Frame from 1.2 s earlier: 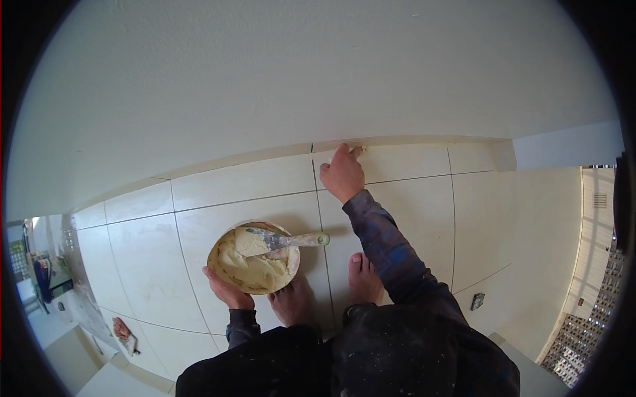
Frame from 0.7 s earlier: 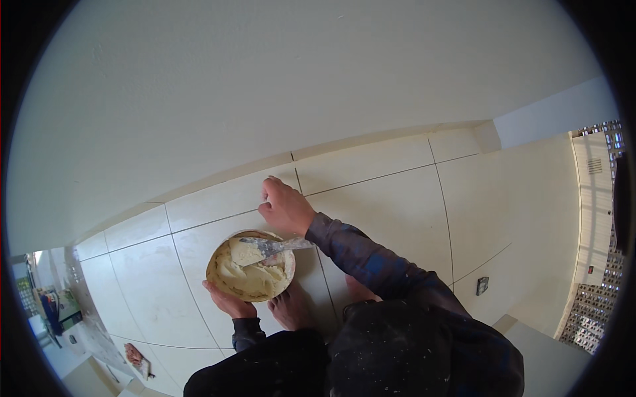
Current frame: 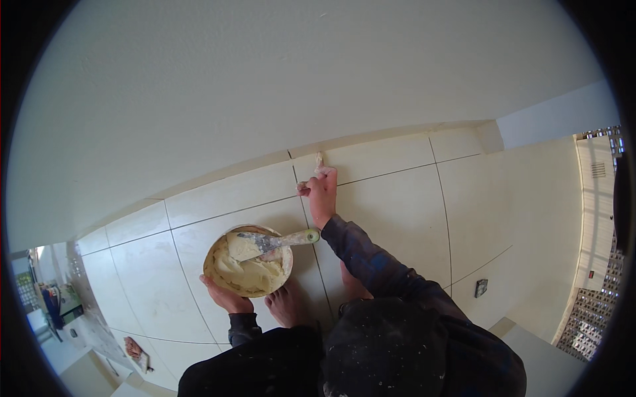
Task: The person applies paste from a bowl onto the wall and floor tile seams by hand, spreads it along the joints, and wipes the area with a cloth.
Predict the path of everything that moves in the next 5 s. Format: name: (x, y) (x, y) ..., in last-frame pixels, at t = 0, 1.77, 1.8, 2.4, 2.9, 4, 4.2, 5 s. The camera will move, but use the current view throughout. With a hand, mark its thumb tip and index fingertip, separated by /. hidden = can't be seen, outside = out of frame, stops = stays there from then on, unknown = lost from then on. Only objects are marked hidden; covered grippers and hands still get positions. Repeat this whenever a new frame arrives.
bowl of cream paste with putty knife: (248, 261) (248, 270) (248, 270) (249, 273) (242, 275) (248, 270) stops
left hand: (199, 277)/(211, 261) (200, 285)/(212, 272) (200, 285)/(212, 272) (199, 289)/(213, 277) (199, 288)/(214, 274) (201, 285)/(217, 275) stops
right hand: (311, 179)/(319, 169) (338, 166)/(312, 157) (339, 166)/(314, 157) (344, 171)/(312, 169) (286, 284)/(270, 276) (321, 178)/(317, 173) (328, 168)/(322, 163) (340, 164)/(326, 160)

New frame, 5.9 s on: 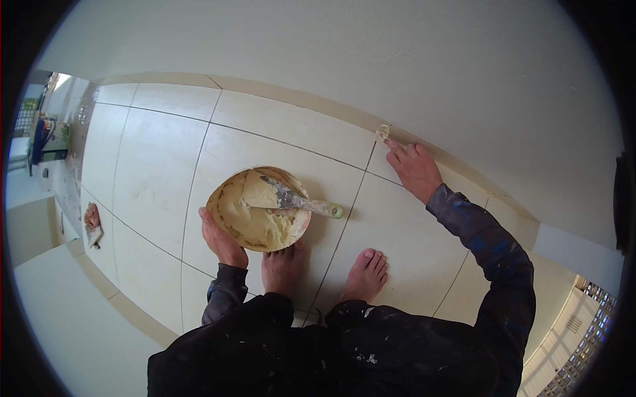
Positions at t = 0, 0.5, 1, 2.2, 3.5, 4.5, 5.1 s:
right hand: (403, 161)/(398, 154) (398, 155)/(394, 149) (424, 180)/(423, 172) (403, 167)/(403, 160) (393, 152)/(387, 142) (433, 173)/(428, 164) (360, 122)/(355, 116)

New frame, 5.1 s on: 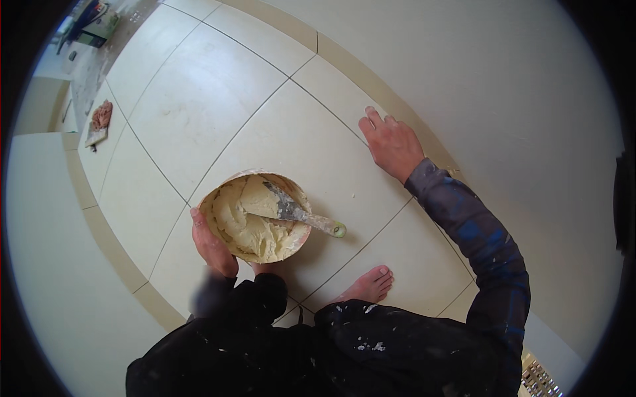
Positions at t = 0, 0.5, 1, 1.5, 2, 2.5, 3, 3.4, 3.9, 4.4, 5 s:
bowl of cream paste with putty knife: (254, 216) (259, 216) (254, 217) (257, 219) (257, 218) (259, 229) (255, 216) (256, 217) (233, 229) (196, 282) (195, 280)
left hand: (188, 209)/(213, 196) (195, 211)/(215, 198) (191, 213)/(213, 198) (194, 212)/(213, 199) (191, 215)/(214, 201) (195, 217)/(218, 207) (194, 207)/(217, 193) (196, 209)/(219, 195) (175, 234)/(193, 217) (153, 298)/(163, 280) (152, 297)/(162, 278)
right hand: (376, 132)/(371, 124) (393, 105)/(391, 98) (406, 133)/(404, 122) (425, 176)/(420, 142) (397, 136)/(383, 110) (358, 157)/(341, 137) (317, 280)/(306, 253) (290, 262)/(285, 245) (391, 208)/(389, 198) (336, 187)/(335, 177) (343, 185)/(344, 174)

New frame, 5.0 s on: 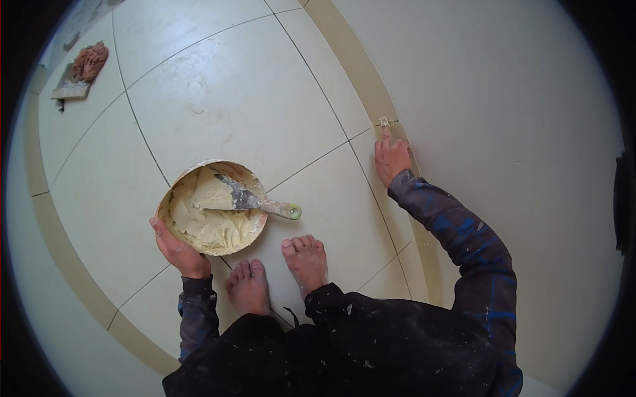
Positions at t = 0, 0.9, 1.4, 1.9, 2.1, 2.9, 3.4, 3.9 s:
right hand: (384, 152)/(387, 143) (387, 154)/(388, 145) (383, 157)/(384, 151) (384, 153)/(385, 148) (383, 163)/(384, 158) (384, 156)/(384, 150) (388, 157)/(386, 144) (388, 167)/(391, 160)

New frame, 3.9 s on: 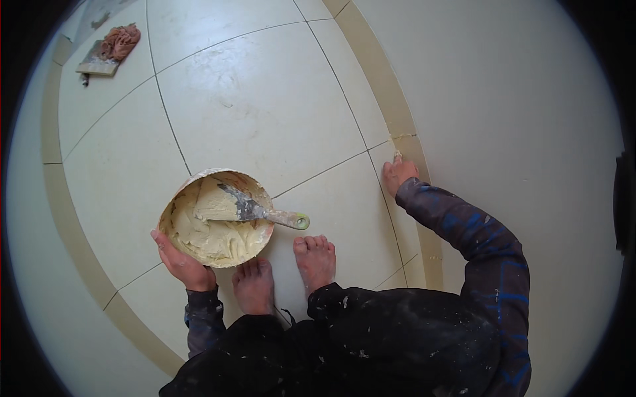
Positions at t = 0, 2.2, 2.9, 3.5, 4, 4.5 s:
right hand: (394, 172)/(397, 165) (383, 140)/(385, 135) (387, 163)/(387, 158) (367, 54)/(366, 43) (357, 85)/(356, 84) (360, 189)/(357, 179)

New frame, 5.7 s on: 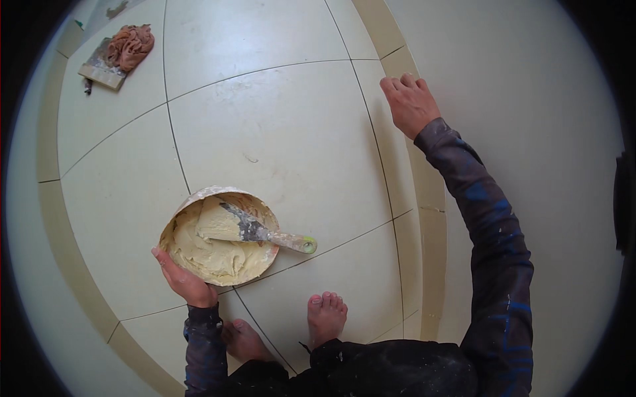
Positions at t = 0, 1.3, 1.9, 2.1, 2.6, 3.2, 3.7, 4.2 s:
bowl of cream paste with putty knife: (220, 236) (223, 229) (215, 257) (213, 261) (159, 204) (75, 41) (219, 14) (228, 16)
left hand: (154, 254)/(170, 232) (162, 242)/(176, 224) (147, 273)/(163, 250) (148, 271)/(161, 249) (99, 216)/(119, 198) unknown
right hand: (394, 95)/(389, 89) (391, 65)/(384, 59) (397, 184)/(393, 166) (392, 149)/(383, 129) (360, 83)/(349, 64) outside outside outside

